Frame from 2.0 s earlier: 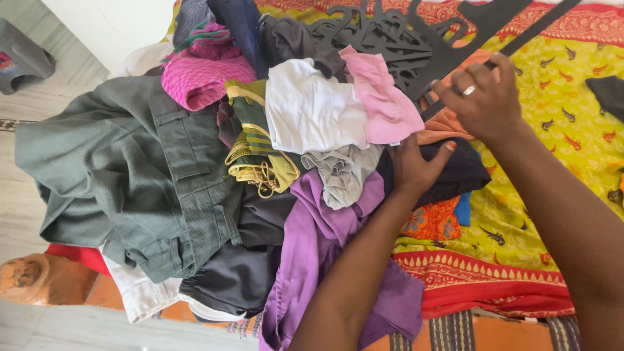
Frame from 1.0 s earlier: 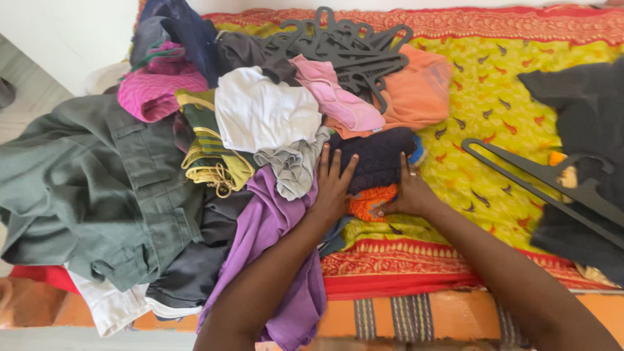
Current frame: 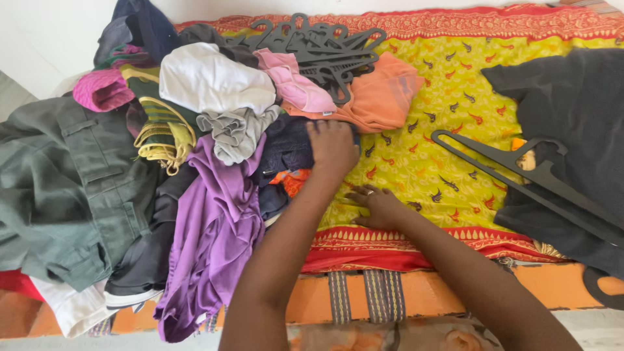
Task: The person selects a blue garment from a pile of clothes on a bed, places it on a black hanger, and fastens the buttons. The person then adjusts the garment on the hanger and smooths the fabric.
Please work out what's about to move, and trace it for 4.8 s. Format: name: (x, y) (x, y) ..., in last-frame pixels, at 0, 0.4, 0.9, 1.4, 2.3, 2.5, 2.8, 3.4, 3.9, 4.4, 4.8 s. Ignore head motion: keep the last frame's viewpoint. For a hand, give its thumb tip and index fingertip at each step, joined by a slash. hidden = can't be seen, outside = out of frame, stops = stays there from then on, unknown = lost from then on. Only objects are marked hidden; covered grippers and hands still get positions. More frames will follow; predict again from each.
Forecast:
blue blouse with gold trim: (358, 130) (358, 130) (358, 130) (358, 130) (358, 130) (358, 130) (358, 130) (332, 162) (319, 165) (450, 171) (420, 197)
peach sweatshirt: (382, 96) (368, 95) (429, 115) (504, 128) (471, 128) (463, 144) (459, 129) (322, 77) stops
navy and orange patterned clothes bundle: (293, 151) (301, 145) (301, 145) (328, 181) (142, 122) (148, 153) (123, 164) stops
left hand: (355, 149)/(339, 127) (341, 130)/(336, 116) (413, 152)/(409, 133) (372, 177)/(388, 139) (145, 74)/(55, 25) (165, 104)/(80, 83) (260, 113)/(213, 71) (332, 199)/(338, 179) (329, 139)/(335, 133) (384, 197)/(388, 164) (394, 202)/(397, 195)
right hand: (358, 227)/(347, 198) (351, 233)/(339, 203) (469, 132)/(435, 121) (533, 124)/(556, 116) (473, 135)/(480, 117) (477, 137)/(483, 120) (469, 103)/(490, 78) (327, 150)/(332, 119) (356, 160)/(345, 144) (445, 126)/(438, 115) (400, 167)/(399, 143)

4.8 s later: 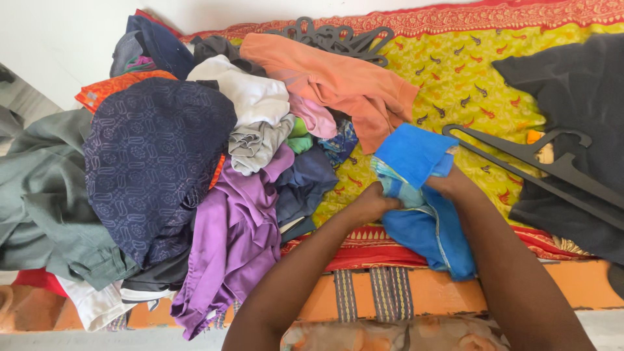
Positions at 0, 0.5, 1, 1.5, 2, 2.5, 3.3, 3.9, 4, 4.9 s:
blue blouse with gold trim: (421, 195) (415, 186) (403, 173) (406, 173) (401, 175) (398, 172) stops
left hand: (403, 203)/(407, 197) (418, 231)/(410, 190) (302, 157)/(313, 137) (389, 212)/(395, 192) (391, 218)/(385, 200) (384, 191)/(376, 189) (383, 181)/(372, 188) (385, 186)/(377, 188) (388, 193)/(379, 191) (389, 193)/(380, 191)
right hand: (409, 170)/(407, 146) (448, 171)/(458, 154) (494, 124)/(497, 113) (400, 195)/(410, 186) (409, 193)/(410, 194) (385, 180)/(392, 193) (383, 175)/(388, 188) (389, 166)/(398, 182) (387, 174)/(397, 187) (388, 179)/(396, 190)

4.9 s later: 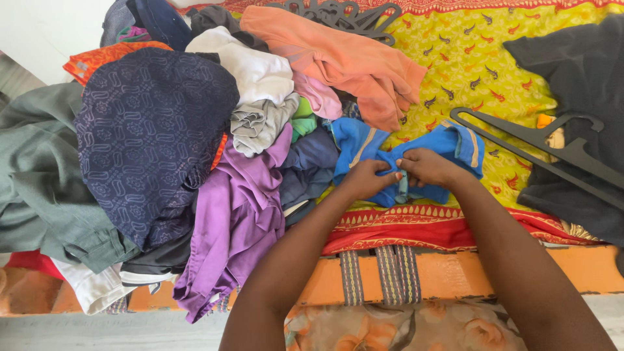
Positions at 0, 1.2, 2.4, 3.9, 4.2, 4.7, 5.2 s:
blue blouse with gold trim: (408, 158) (405, 160) (399, 163) (397, 163) (398, 167) (427, 162) (404, 142)
left hand: (397, 176)/(387, 175) (387, 165)/(385, 167) (388, 156)/(386, 164) (388, 162)/(384, 160) (388, 154)/(387, 136) (378, 183)/(355, 133) (324, 126)/(320, 108)
right hand: (396, 162)/(403, 174) (390, 170)/(396, 179) (392, 178)/(406, 182) (396, 165)/(403, 171) (396, 163)/(397, 168) (515, 99)/(517, 96) (461, 141)/(459, 122)

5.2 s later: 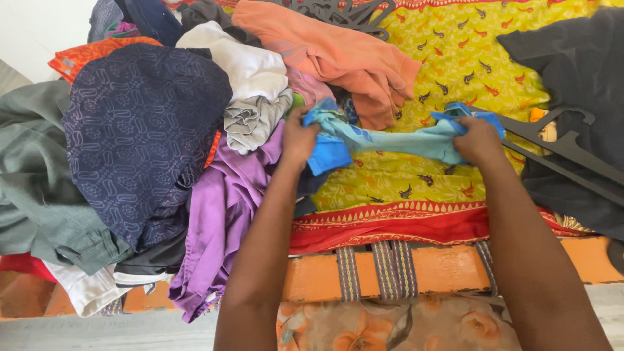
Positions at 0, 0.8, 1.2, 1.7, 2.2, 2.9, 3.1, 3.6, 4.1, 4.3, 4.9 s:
black plastic hanger: (556, 149) (556, 149) (556, 149) (556, 149) (556, 149) (552, 136) (551, 137) (570, 65) (437, 128) (424, 138) (457, 117)
blue blouse with gold trim: (400, 139) (412, 150) (438, 112) (443, 90) (418, 156) (422, 166) (423, 165) (418, 161) (407, 167) (405, 154) (420, 166)
left hand: (319, 125)/(315, 106) (344, 181)/(350, 171) (295, 118)/(304, 106) (278, 96)/(284, 81) (332, 171)/(327, 175) (368, 177)/(352, 163) (358, 160)/(352, 156) (302, 108)/(309, 123) (324, 113)/(336, 117) (406, 158)/(409, 147) (369, 136)/(351, 129)
right hand: (456, 138)/(454, 118) (462, 165)/(463, 144) (602, 88)/(598, 76) (602, 72)/(595, 64) (522, 148)/(513, 149) (526, 154)/(568, 141) (527, 155)/(580, 142) (590, 99)/(594, 92) (465, 120)/(479, 125) (445, 123)/(448, 125) (456, 112)/(461, 107)

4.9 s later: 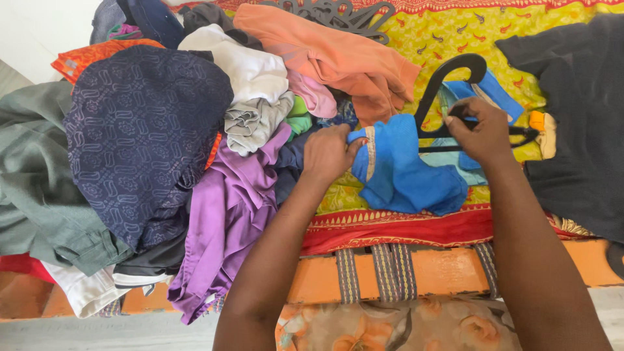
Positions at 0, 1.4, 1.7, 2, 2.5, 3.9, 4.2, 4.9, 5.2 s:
black plastic hanger: (444, 127) (383, 119) (383, 120) (383, 119) (388, 119) (425, 105) (417, 110) (431, 109) (502, 66)
blue blouse with gold trim: (414, 171) (418, 168) (419, 168) (418, 166) (414, 160) (431, 155) (430, 156) (423, 157) (460, 125)
left hand: (365, 141)/(347, 135) (327, 135)/(309, 141) (329, 135)/(312, 141) (330, 134)/(312, 140) (338, 136)/(321, 142) (347, 129)/(327, 134) (338, 130)/(320, 135) (344, 132)/(302, 105) (378, 173)/(369, 128)
right hand: (449, 118)/(454, 114) (472, 138)/(474, 137) (469, 149)/(471, 145) (477, 129)/(480, 128) (421, 176)/(415, 172) (556, 93)/(577, 80) (527, 107)/(530, 99) (476, 117)/(491, 108) (538, 102)/(554, 94)

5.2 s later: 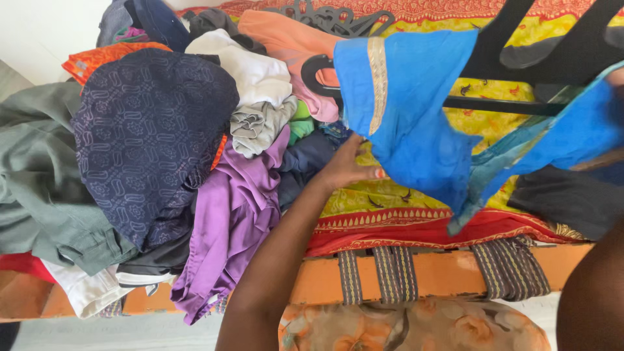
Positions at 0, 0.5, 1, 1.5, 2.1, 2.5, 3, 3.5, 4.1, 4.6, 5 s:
black plastic hanger: (517, 68) (448, 111) (418, 131) stops
blue blouse with gold trim: (468, 127) (450, 186) (432, 174) (429, 180) (428, 179) stops
left hand: (384, 174)/(374, 128) (370, 192)/(366, 176) (404, 215)/(402, 192) (400, 190)/(404, 179) (397, 218)/(395, 202) (408, 177)/(401, 170) (401, 176)/(403, 172) (404, 171)/(401, 169) (405, 165)/(401, 166) (406, 167)/(401, 167) (408, 172)/(404, 168)
right hand: (549, 106)/(565, 98) (491, 103)/(502, 91) (432, 213)/(447, 199) (472, 190)/(473, 178) (414, 164)/(422, 163) (415, 170)/(414, 165) (425, 177)/(418, 174) (414, 178)/(411, 169) (414, 176)/(414, 168) (416, 175)/(417, 169) (416, 175)/(420, 172)

